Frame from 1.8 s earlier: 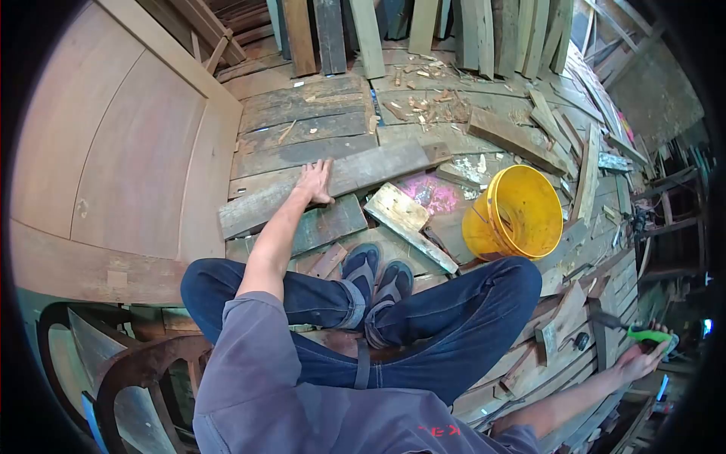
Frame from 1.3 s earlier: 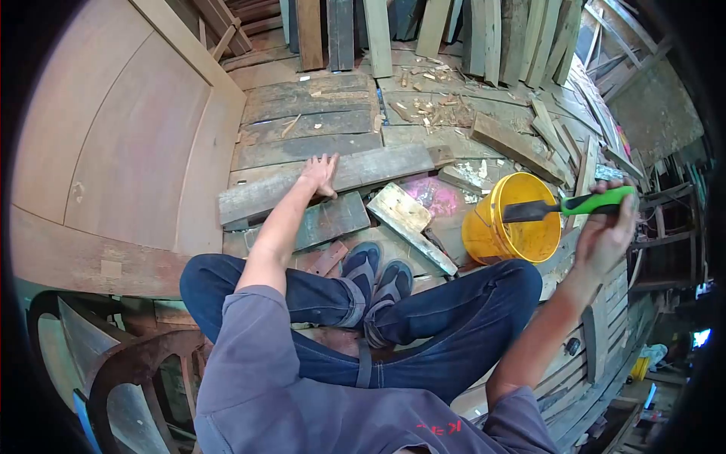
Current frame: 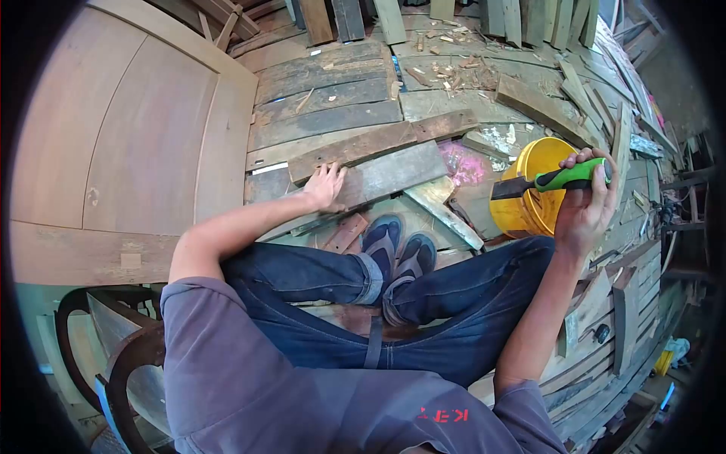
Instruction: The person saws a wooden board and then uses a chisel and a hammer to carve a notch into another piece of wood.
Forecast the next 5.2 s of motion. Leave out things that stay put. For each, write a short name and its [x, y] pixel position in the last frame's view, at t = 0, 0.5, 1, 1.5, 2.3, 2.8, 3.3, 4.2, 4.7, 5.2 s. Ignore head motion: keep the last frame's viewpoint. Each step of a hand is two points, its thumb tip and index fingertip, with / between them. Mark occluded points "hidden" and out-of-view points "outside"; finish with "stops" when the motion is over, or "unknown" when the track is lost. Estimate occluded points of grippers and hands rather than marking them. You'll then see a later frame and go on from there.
green-handled chisel: [547, 182] [498, 167] [374, 166] [365, 165] [362, 165] [359, 164] [360, 163] [356, 161] stops
left hand: [341, 209]/[342, 168] [352, 163]/[349, 124] [384, 178]/[383, 159] [379, 176]/[370, 163] [378, 175]/[372, 167] [376, 173]/[370, 167] [375, 173]/[369, 168] [372, 170]/[365, 165] stops
right hand: [599, 166]/[594, 149] [516, 137]/[505, 127] [375, 179]/[381, 150] [624, 417]/[606, 401] [584, 337]/[593, 335] [583, 329]/[620, 305] [572, 318]/[633, 285] [567, 360]/[663, 338] [580, 347]/[659, 332] [583, 434]/[672, 354]

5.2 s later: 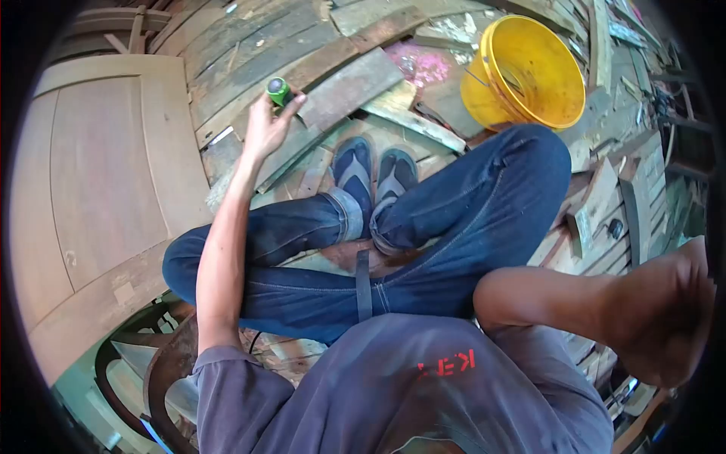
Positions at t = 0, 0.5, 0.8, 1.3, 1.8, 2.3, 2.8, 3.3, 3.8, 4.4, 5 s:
green-handled chisel: [281, 96] [281, 96] [279, 96] [270, 92] [264, 92] [263, 93] [263, 95] [263, 95] [263, 97] [258, 98] [255, 104]
left hand: [301, 98]/[295, 95] [302, 100]/[293, 96] [300, 101]/[294, 96] [291, 90]/[284, 88] [272, 66]/[271, 83] [263, 64]/[268, 84] [256, 65]/[264, 85] [255, 65]/[264, 84] [251, 64]/[261, 84] [241, 70]/[251, 88] [230, 80]/[244, 94]

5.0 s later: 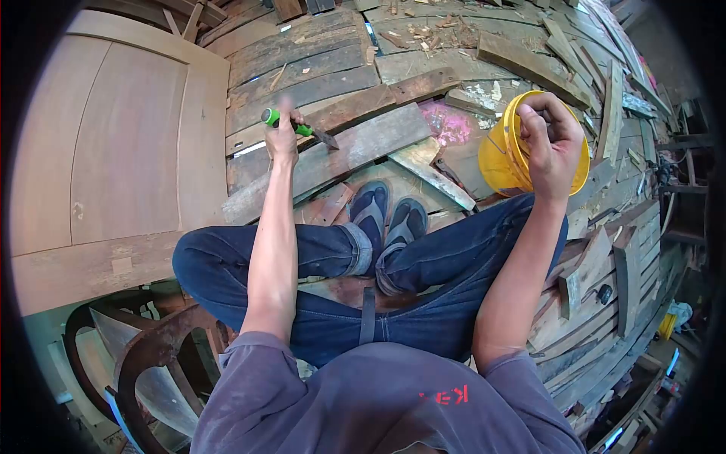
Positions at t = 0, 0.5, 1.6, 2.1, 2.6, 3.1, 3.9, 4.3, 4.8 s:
green-handled chisel: [301, 128] [297, 128] [303, 126] [303, 127] [303, 127] [302, 128] [309, 123] stops
left hand: [284, 99]/[292, 116] [281, 100]/[288, 115] [292, 94]/[296, 112] [291, 94]/[299, 113] [290, 95]/[297, 113] [289, 98]/[296, 116] [303, 90]/[308, 110] [308, 87]/[310, 105] [308, 86]/[309, 88]
right hand: [523, 107]/[523, 114] [519, 107]/[519, 115] [509, 106]/[510, 114] [509, 107]/[509, 114] [510, 108]/[511, 112] [511, 110]/[513, 118] [506, 109]/[509, 117] [504, 110]/[509, 118] [567, 346]/[569, 350]

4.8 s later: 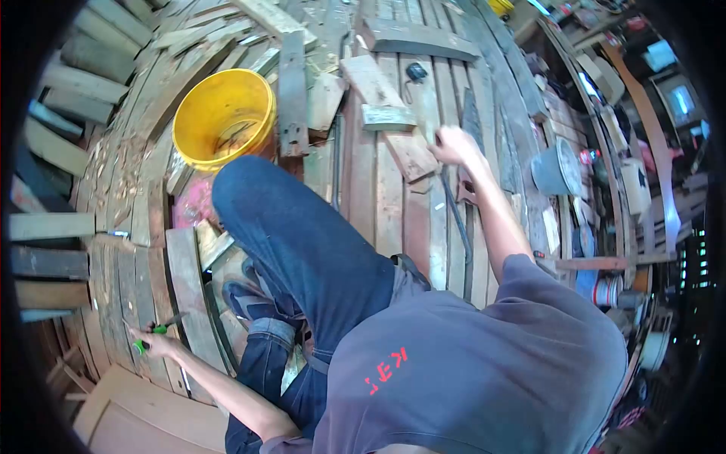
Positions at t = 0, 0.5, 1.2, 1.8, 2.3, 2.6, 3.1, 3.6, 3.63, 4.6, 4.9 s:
green-handled chisel: [157, 331] [156, 332] [157, 333] [157, 333] [157, 330] [158, 330] [158, 331] [153, 334] [154, 336] [159, 347] [152, 336]
claw hammer: hidden [497, 206] [497, 205] [529, 141] [384, 199] [378, 194] [381, 192] [428, 199] [428, 198] [131, 225] [74, 206]
left hand: [131, 328]/[134, 325] [129, 326]/[140, 328] [130, 329]/[143, 333] [131, 328]/[140, 329] [131, 323]/[146, 329] [131, 324]/[146, 330] [132, 323]/[147, 327] [135, 324]/[151, 326] [135, 325]/[150, 327] [136, 345]/[150, 344] [134, 326]/[146, 325]
right hand: [429, 144]/[437, 140] [487, 221]/[497, 222] [509, 209]/[514, 214] [556, 148]/[562, 152] [420, 183]/[425, 182] [403, 179]/[411, 171] [363, 179]/[355, 188] [423, 193]/[429, 194] [424, 189]/[431, 190] [166, 255]/[174, 251] [96, 228]/[105, 225]

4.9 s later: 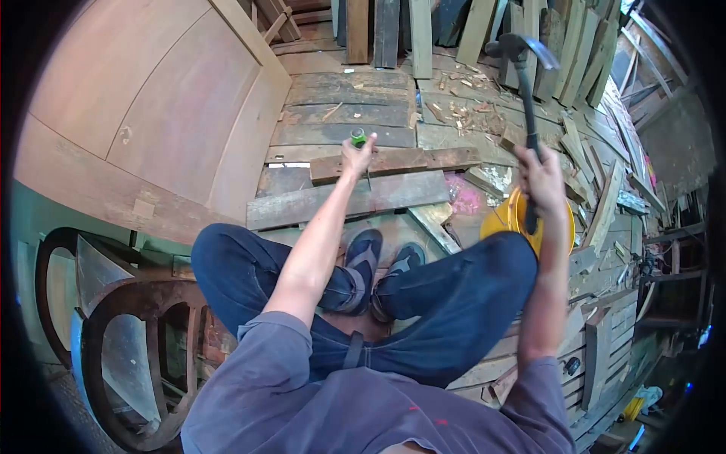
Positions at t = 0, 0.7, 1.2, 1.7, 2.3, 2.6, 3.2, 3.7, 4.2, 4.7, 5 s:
green-handled chisel: [362, 152] [375, 146] [377, 147] [357, 153] [350, 155] [355, 160] stops
claw hammer: [530, 119] [415, 149] [423, 133] [414, 157] [449, 157] [447, 157] [442, 159] [443, 161] [441, 163] stops
left hand: [374, 134]/[373, 148] [390, 136]/[383, 148] [390, 139]/[382, 150] [369, 140]/[362, 146] [356, 133]/[349, 145] [362, 139]/[355, 150] [368, 142]/[361, 152] [367, 142]/[361, 153] [361, 142]/[356, 151] stops
right hand: [519, 147]/[520, 158] [421, 182]/[429, 198] [411, 167]/[418, 180] [412, 179]/[419, 201] [445, 167]/[443, 193] [442, 167]/[441, 195] [437, 170]/[435, 196] stops

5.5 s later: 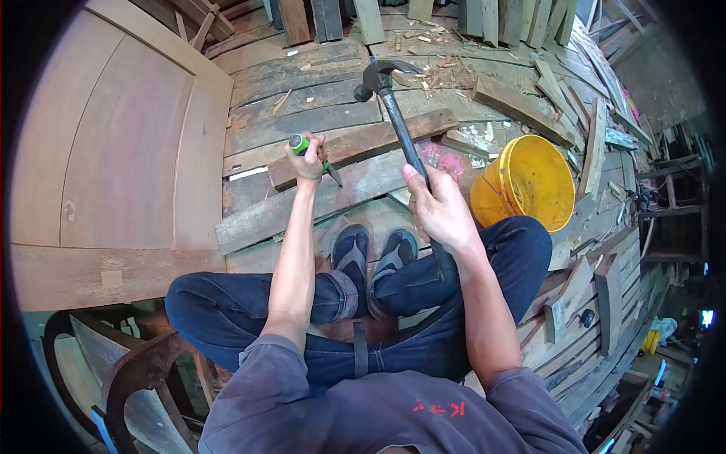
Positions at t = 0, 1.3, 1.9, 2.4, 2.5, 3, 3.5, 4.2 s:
green-handled chisel: [314, 159] [331, 145] [328, 146] [329, 147] [329, 143] [325, 146] [309, 162] [322, 168]
claw hammer: [410, 149] [368, 158] [356, 163] [366, 168] [368, 153] [381, 151] [431, 138] [424, 141]
left hand: [320, 135]/[316, 147] [347, 134]/[345, 139] [342, 137]/[339, 143] [345, 135]/[340, 145] [343, 135]/[336, 144] [339, 137]/[335, 145] [313, 139]/[308, 147] [334, 151]/[330, 162]
right hand: [407, 166]/[415, 196] [382, 191]/[399, 206] [366, 197]/[383, 204] [374, 196]/[391, 210] [376, 187]/[391, 203] [386, 180]/[397, 204] [427, 158]/[429, 192] [421, 160]/[425, 195]

